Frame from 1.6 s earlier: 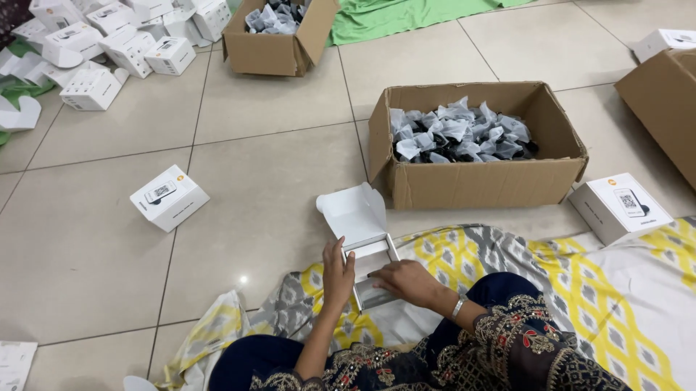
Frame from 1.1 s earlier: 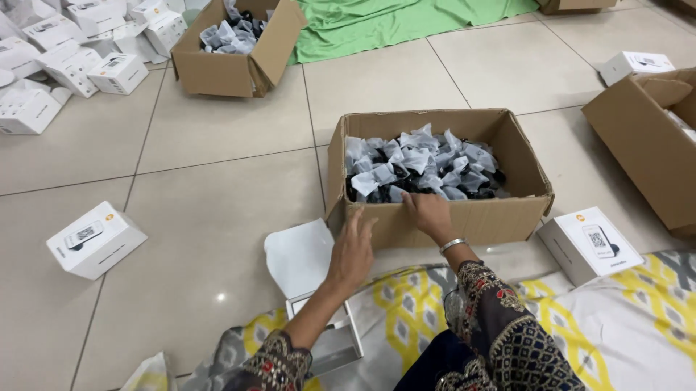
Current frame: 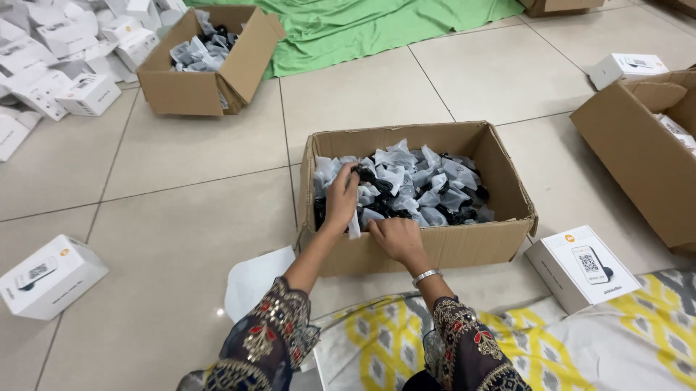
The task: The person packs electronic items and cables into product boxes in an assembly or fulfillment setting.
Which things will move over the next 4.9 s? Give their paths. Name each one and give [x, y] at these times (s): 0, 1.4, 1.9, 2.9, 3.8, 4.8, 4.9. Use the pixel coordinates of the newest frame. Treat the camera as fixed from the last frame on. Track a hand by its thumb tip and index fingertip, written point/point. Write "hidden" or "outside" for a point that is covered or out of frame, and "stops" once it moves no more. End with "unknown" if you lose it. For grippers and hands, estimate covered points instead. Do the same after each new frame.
plastic-wrapped power adapter: [352, 201] [279, 344] [288, 368] [273, 373] [294, 355] [289, 366] [288, 367]
left hand: [356, 173]/[359, 167] [257, 353]/[262, 343] [289, 375]/[287, 349] [285, 365]/[288, 345] [295, 352]/[291, 333] [275, 383]/[278, 377] [274, 381]/[276, 376]
right hand: [368, 222]/[377, 232] [304, 360]/[299, 344] [292, 355]/[291, 345] outside/[265, 388] outside/[276, 354] [288, 385]/[288, 352] [288, 387]/[289, 354]

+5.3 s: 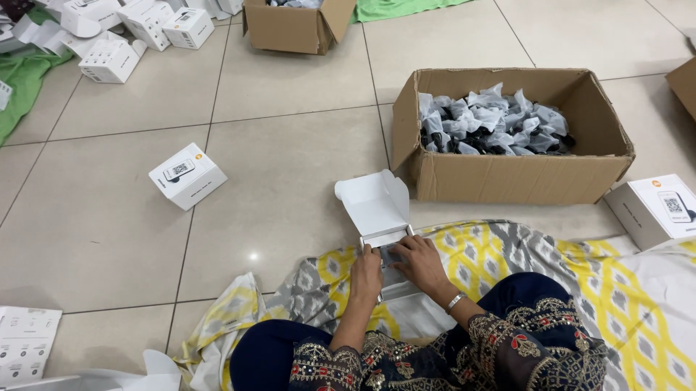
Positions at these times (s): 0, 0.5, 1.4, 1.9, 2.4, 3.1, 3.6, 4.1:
white product box with QR code picture: [384, 241] [384, 241] [386, 247] [391, 243] [393, 244] [396, 256] [397, 257] [402, 259]
left hand: [374, 266]/[375, 258] [376, 262]/[375, 256] [370, 251]/[358, 226] [359, 242]/[359, 220] [348, 231]/[358, 220] [361, 240]/[362, 227] [368, 243]/[369, 235] [370, 242]/[365, 234]
right hand: [393, 267]/[392, 249] [393, 286]/[392, 253] [400, 271]/[396, 233] [400, 271]/[396, 240] [429, 268]/[426, 266] [437, 250]/[431, 243] [444, 247]/[431, 245] [445, 245]/[433, 246]

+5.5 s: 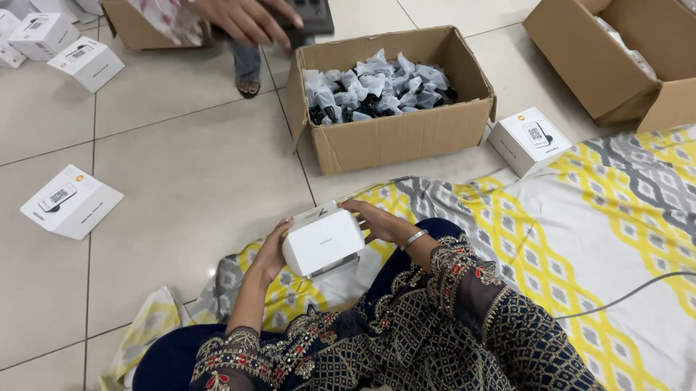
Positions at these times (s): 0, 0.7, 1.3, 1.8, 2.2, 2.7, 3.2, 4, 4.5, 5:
white product box with QR code picture: [324, 241] [327, 244] [317, 241] [305, 240] [318, 232] [317, 226] [311, 204] stops
left hand: [291, 219]/[296, 217] [298, 223]/[296, 222] [294, 222]/[287, 216] [284, 222]/[285, 226] [295, 213]/[286, 208] [292, 216]/[289, 218] [274, 208]/[285, 198] [293, 212]/[274, 196] [278, 212]/[273, 206] [308, 223]/[287, 215]
right hand: [342, 202]/[339, 210] [334, 215]/[337, 215] [324, 223]/[332, 203] [316, 227]/[322, 201] [327, 214]/[335, 198] [329, 214]/[333, 207] [339, 179]/[332, 184] [324, 196]/[328, 172] [324, 209]/[326, 182] [334, 201]/[338, 197]

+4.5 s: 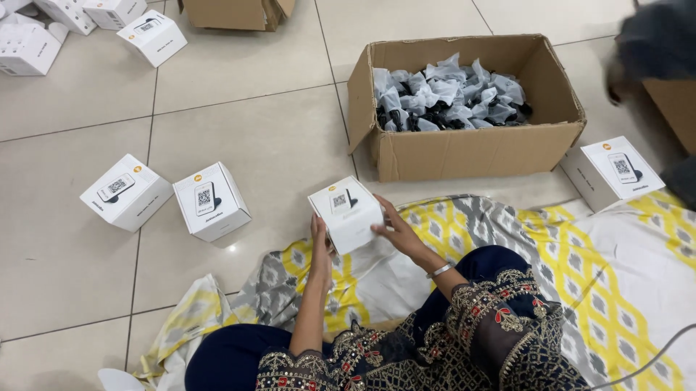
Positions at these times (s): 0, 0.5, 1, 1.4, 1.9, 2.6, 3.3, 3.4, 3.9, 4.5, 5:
white product box with QR code picture: [347, 214] [350, 211] [423, 179] [556, 152] [623, 154] [634, 151] stops
white product box with QR code picture: [211, 202] [211, 202] [211, 202] [211, 202] [211, 202] [211, 202] [211, 202] [220, 188] [306, 171] [371, 215] [373, 209]
left hand: [323, 220]/[315, 211] [349, 233]/[326, 220] [416, 191]/[401, 186] [553, 169]/[515, 158] [610, 177]/[579, 161] [400, 190]/[387, 177] [257, 195]/[195, 197] [254, 195]/[194, 202] [332, 195]/[279, 188] [355, 230]/[347, 228] [364, 232]/[351, 222]
right hand: [370, 223]/[375, 193] [381, 216]/[384, 211] [477, 183]/[476, 169] [558, 186]/[629, 140] [622, 180]/[671, 141] [422, 212]/[423, 180] [345, 262]/[333, 213] [346, 265]/[334, 214] [353, 205]/[354, 194] [396, 228]/[386, 230] [402, 221]/[395, 233]

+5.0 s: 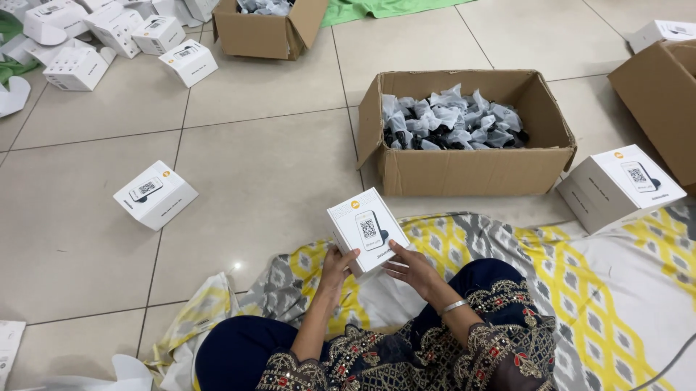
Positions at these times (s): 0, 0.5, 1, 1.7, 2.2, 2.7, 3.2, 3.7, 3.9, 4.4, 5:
white product box with QR code picture: [368, 230] [361, 235] [377, 237] [383, 256] [378, 259] [367, 242] stops
left hand: [357, 252]/[346, 242] [343, 244]/[337, 237] [342, 247]/[351, 245] [359, 261]/[359, 261] [358, 262]/[338, 247] [345, 220]/[320, 190] [372, 305]/[353, 252] [364, 298]/[351, 249] [361, 293]/[350, 246] [363, 275]/[353, 252] [370, 291]/[363, 274]
right hand: [394, 243]/[389, 255] [398, 255]/[397, 260] [406, 223]/[401, 223] [370, 256]/[376, 244] [370, 281]/[367, 258] [373, 276]/[364, 257] [400, 252]/[377, 252] [384, 291]/[371, 253] [381, 285]/[370, 247] [376, 273]/[374, 255] [378, 289]/[380, 284]

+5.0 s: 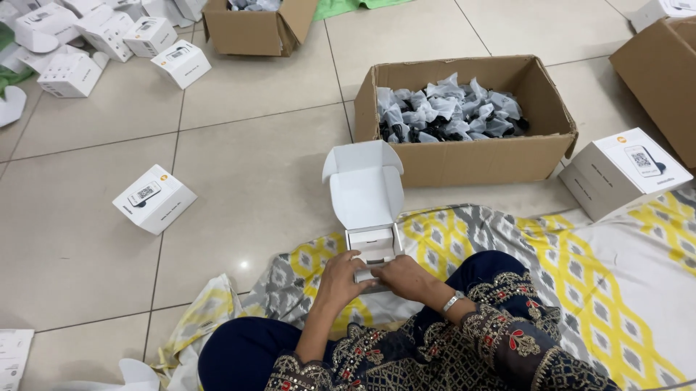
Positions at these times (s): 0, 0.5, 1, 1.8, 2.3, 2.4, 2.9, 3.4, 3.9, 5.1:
coiled black cable: hidden hidden hidden hidden [406, 117] [405, 136] [373, 247] [394, 236] hidden [391, 235]
left hand: [373, 285]/[364, 269] [370, 289]/[359, 272] [393, 218]/[378, 189] [389, 132]/[389, 126] [395, 124]/[390, 110] [390, 146]/[384, 133] [360, 251]/[350, 243] [384, 229]/[383, 221] [452, 177]/[462, 154] [409, 131]/[401, 113]
right hand: [380, 283]/[382, 278] [377, 283]/[378, 276] [418, 200]/[414, 196] [430, 194]/[430, 184] [421, 201]/[427, 187] [417, 206]/[430, 184] [388, 252]/[385, 238] [396, 246]/[400, 215] [474, 205]/[508, 190] [446, 198]/[459, 179]

